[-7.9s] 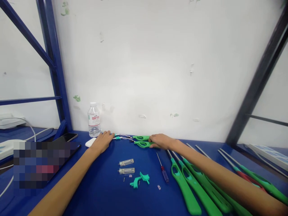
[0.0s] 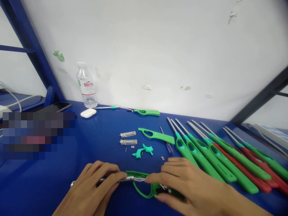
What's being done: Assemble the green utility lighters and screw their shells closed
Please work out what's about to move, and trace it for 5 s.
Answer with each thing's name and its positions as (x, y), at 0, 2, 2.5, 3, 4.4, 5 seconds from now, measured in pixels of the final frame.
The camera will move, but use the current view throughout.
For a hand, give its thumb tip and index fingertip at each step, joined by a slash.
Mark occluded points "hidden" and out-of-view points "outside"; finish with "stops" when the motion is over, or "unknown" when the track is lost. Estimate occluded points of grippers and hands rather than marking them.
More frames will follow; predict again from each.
metal nozzle tube with teal collar and wires: (104, 181) (99, 183) (102, 185) (104, 180) (108, 175) (106, 175)
right hand: (157, 197)/(145, 183) (161, 186)/(151, 177) (159, 192)/(150, 184) (159, 188)/(151, 181) (160, 189)/(166, 187) (158, 187)/(167, 190)

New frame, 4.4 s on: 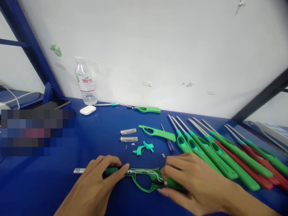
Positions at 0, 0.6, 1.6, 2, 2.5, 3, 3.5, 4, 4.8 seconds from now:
metal nozzle tube with teal collar and wires: (108, 172) (106, 172) (114, 174) (107, 171) (106, 172) (106, 172) (105, 172) (106, 173) (113, 173)
teal plastic trigger: (138, 151) (138, 151) (138, 151) (138, 151) (138, 151) (138, 151) (138, 151) (138, 151) (137, 157)
left hand: (110, 174)/(130, 165) (117, 173)/(126, 158) (114, 172)/(124, 170) (105, 172)/(126, 173) (110, 176)/(122, 174) (110, 176)/(120, 174) (104, 175)/(123, 172) (128, 163)/(137, 153) (136, 158)/(145, 151)

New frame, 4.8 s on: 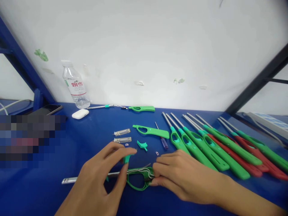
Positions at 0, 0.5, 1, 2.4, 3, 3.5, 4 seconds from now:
metal nozzle tube with teal collar and wires: (105, 176) (92, 178) (93, 177) (99, 175) stops
teal plastic trigger: (127, 158) (137, 177) (139, 176) (144, 177) stops
left hand: (126, 159)/(135, 152) (128, 174)/(136, 172) (116, 175)/(135, 172) (123, 172)/(141, 169) (124, 172)/(141, 167) (129, 173)/(142, 168) (138, 178)/(144, 172)

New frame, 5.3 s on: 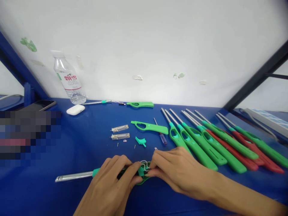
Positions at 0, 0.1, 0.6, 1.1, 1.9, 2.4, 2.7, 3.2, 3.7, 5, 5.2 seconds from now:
left hand: (134, 174)/(142, 167) (134, 174)/(141, 168) (134, 174)/(141, 169) (134, 172)/(141, 171) (133, 173)/(143, 164) (134, 174)/(143, 168) (133, 173)/(142, 169) (134, 173)/(143, 161) (134, 172)/(142, 163) (133, 174)/(140, 166) (133, 174)/(139, 172)
right hand: (148, 172)/(154, 172) (148, 172)/(154, 173) (148, 176)/(158, 180) (151, 165)/(145, 161) (154, 165)/(147, 164) (153, 160)/(149, 161) (149, 165)/(144, 161) (150, 159)/(148, 163) (148, 158)/(149, 161) (148, 160)/(148, 162) (149, 157)/(148, 159)

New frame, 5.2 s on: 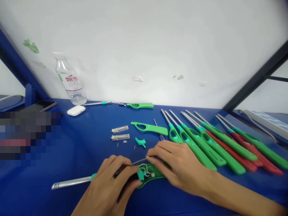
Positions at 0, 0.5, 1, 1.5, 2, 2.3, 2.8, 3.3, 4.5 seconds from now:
metal nozzle tube with teal collar and wires: (94, 177) (94, 175) (102, 174) stops
clear plastic fuel tank: (121, 137) (121, 137) (121, 137) (121, 137) (129, 137) (129, 138) (144, 139) (155, 134) (150, 142)
small metal valve lever: (125, 142) (125, 142) (125, 142) (125, 142) (125, 142) (125, 142) (125, 142) (125, 142) (141, 136)
left hand: (133, 174)/(139, 172) (135, 175)/(140, 171) (114, 141)/(120, 141) (108, 137)/(111, 142) (114, 133)/(122, 132) (115, 138)/(127, 136) (133, 137)/(138, 140) (121, 138)/(124, 139) (139, 134)/(139, 138)
right hand: (149, 157)/(147, 159) (158, 141)/(150, 137) (155, 144)/(143, 136) (155, 144)/(145, 141) (154, 146)/(145, 144) (153, 147)/(144, 144) (153, 149)/(146, 139) (161, 137)/(152, 141) (156, 145)/(147, 142)

